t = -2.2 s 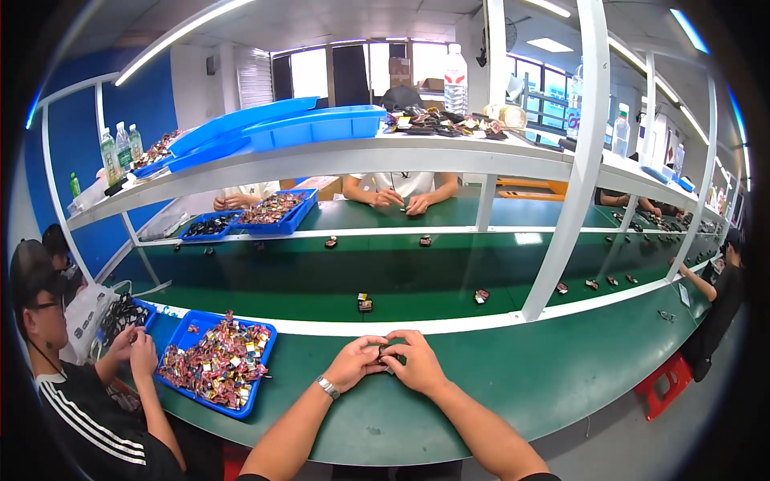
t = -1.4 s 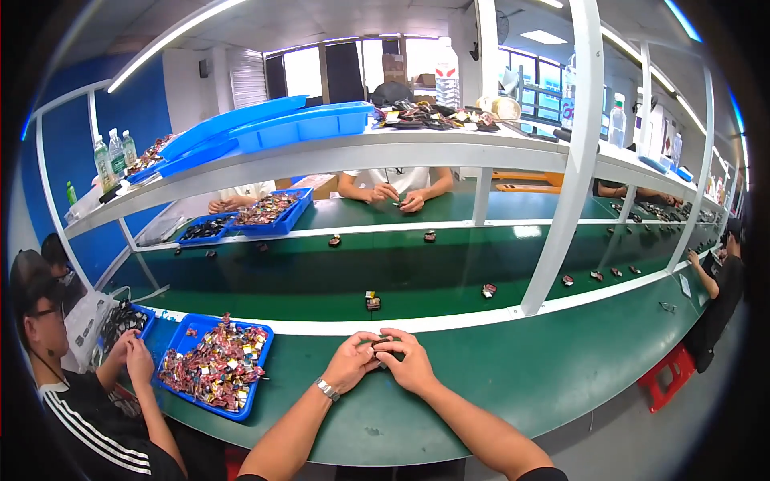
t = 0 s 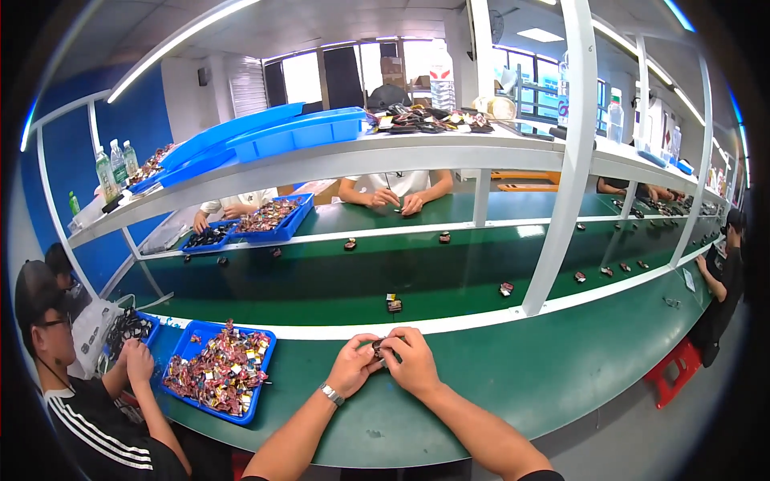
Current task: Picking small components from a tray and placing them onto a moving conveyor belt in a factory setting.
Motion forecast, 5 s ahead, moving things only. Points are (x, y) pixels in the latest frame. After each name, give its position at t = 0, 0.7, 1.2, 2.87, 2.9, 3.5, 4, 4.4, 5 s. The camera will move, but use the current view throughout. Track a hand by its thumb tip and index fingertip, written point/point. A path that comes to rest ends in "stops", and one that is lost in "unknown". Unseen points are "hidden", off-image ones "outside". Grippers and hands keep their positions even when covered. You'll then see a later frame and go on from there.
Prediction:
small black wired component: (379, 350) (376, 352) (380, 355) (381, 357) (381, 357) (383, 351) (463, 319) (516, 292) (516, 292)
small black wired component: (393, 304) (393, 304) (393, 304) (393, 304) (393, 304) (393, 304) (393, 304) (389, 332) (361, 365)
left hand: (372, 350)/(373, 338) (375, 352)/(379, 340) (376, 350)/(379, 344) (379, 353)/(382, 343) (379, 352)/(383, 343) (379, 353)/(383, 342) (378, 353)/(384, 344) (365, 336)/(375, 334) (379, 355)/(387, 341)
right hand: (386, 351)/(385, 344) (384, 352)/(387, 349) (384, 351)/(388, 343) (387, 352)/(389, 347) (387, 352)/(389, 347) (393, 345)/(395, 337) (463, 292)/(477, 284) (413, 338)/(414, 312) (392, 359)/(389, 350)

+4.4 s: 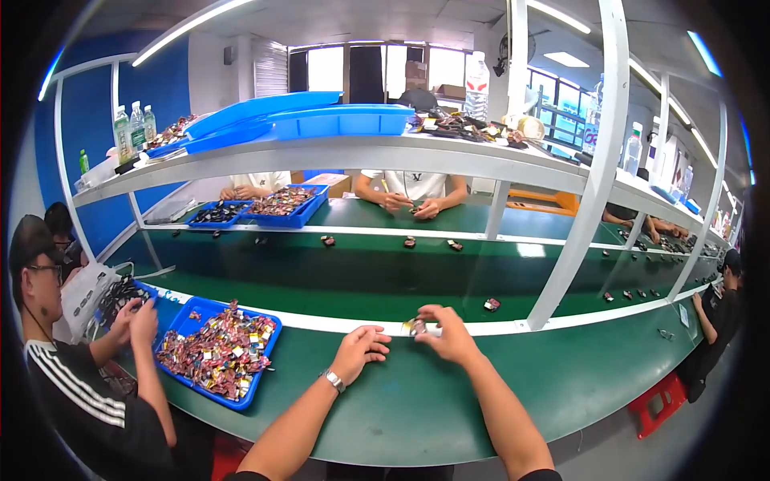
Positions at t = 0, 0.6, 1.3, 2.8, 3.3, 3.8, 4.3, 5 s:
small black wired component: (416, 326) (391, 353) (395, 359) (396, 349) stops
left hand: (372, 331)/(382, 330) (384, 351)/(393, 339) (387, 356)/(395, 343) (381, 347)/(387, 339) stops
right hand: (420, 338)/(424, 312) (398, 357)/(396, 348) (393, 363)/(394, 359) (391, 356)/(388, 349) (392, 352)/(391, 344) stops

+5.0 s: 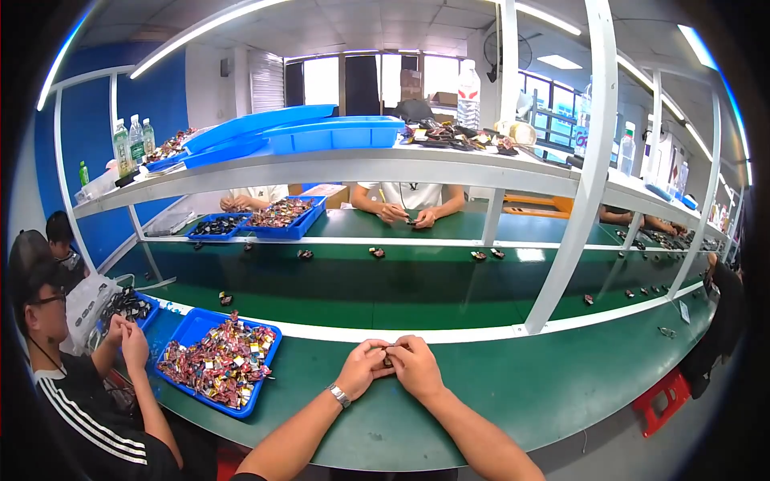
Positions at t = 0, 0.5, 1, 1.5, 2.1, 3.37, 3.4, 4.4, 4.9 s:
small black wired component: (389, 357) (395, 357) (397, 353) (428, 312) (462, 317) stops
small black wired component: (225, 298) (225, 298) (225, 298) (225, 298) hidden (398, 369) (395, 369) (351, 364) (371, 357)
left hand: (383, 353)/(387, 345) (386, 357)/(387, 349) (385, 358)/(386, 345) (375, 352)/(379, 347) (261, 292)/(254, 288) (378, 375)/(384, 352) (377, 376)/(382, 353) (376, 362)/(379, 338) (379, 364)/(389, 349)
right hand: (393, 356)/(391, 350) (394, 354)/(395, 344) (398, 351)/(399, 342) (441, 303)/(444, 298) (413, 318)/(418, 318) outside outside (395, 371)/(384, 359) (395, 374)/(389, 366)

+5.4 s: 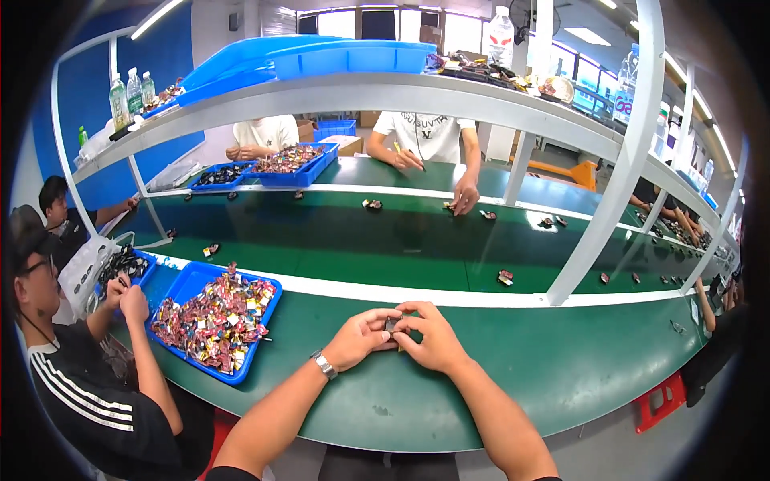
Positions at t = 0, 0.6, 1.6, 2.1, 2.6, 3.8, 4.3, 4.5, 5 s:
left hand: (388, 334)/(399, 315) (386, 328)/(398, 318) (387, 327)/(388, 325) (385, 328)/(392, 320) (380, 323)/(388, 315) (375, 323)/(381, 318) (375, 323)/(377, 317) (373, 323)/(378, 317) (375, 319)/(382, 310)
right hand: (400, 337)/(399, 332) (399, 340)/(398, 333) (399, 332)/(393, 328) (394, 339)/(394, 334) (392, 335)/(391, 327) (388, 336)/(388, 328) stops

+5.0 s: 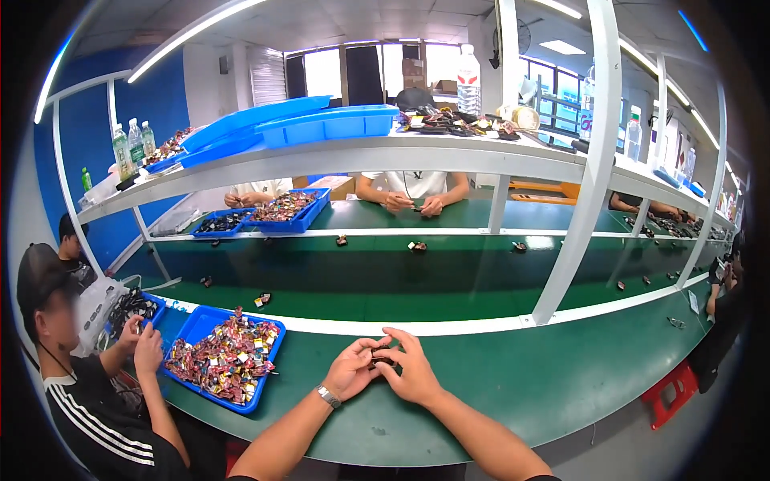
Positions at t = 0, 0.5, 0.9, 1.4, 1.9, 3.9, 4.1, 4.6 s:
small black wired component: (379, 357) (367, 358) (367, 360) (382, 361) (391, 362) (451, 323) stops
small black wired component: (263, 299) (263, 299) (263, 299) (263, 299) (263, 299) (400, 353) (386, 358) (378, 363)
left hand: (370, 352)/(376, 344) (371, 352)/(378, 343) (372, 352)/(380, 344) (376, 354)/(379, 346) (379, 358)/(381, 347) (390, 349)/(384, 323) (393, 351)/(387, 326) (388, 343)/(387, 338)
right hand: (383, 365)/(379, 354) (385, 363)/(382, 355) (385, 359)/(384, 351) (385, 355)/(384, 349) (388, 354)/(389, 346) (406, 339)/(409, 329) (396, 347)/(396, 338) (405, 342)/(401, 336)

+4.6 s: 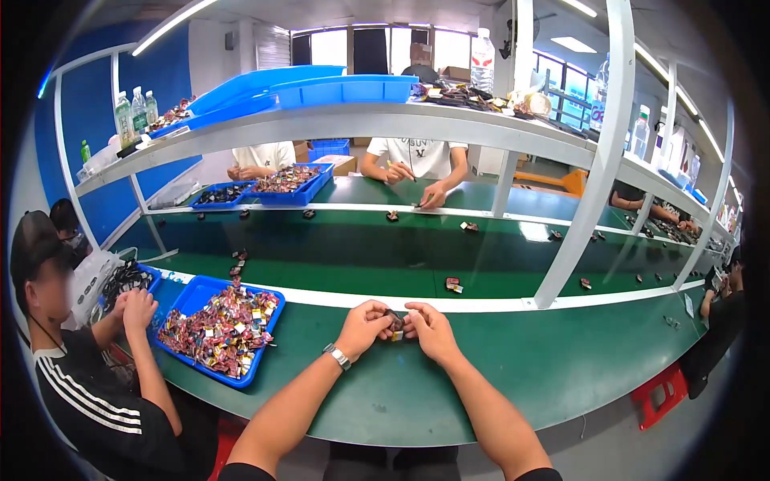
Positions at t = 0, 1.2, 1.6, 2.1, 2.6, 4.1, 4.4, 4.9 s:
right hand: (408, 317)/(403, 311) (405, 331)/(401, 323) (406, 331)/(404, 327) (400, 333)/(400, 328) (402, 332)/(398, 325) (401, 324)/(402, 316) (401, 325)/(401, 317) (404, 332)/(405, 326)

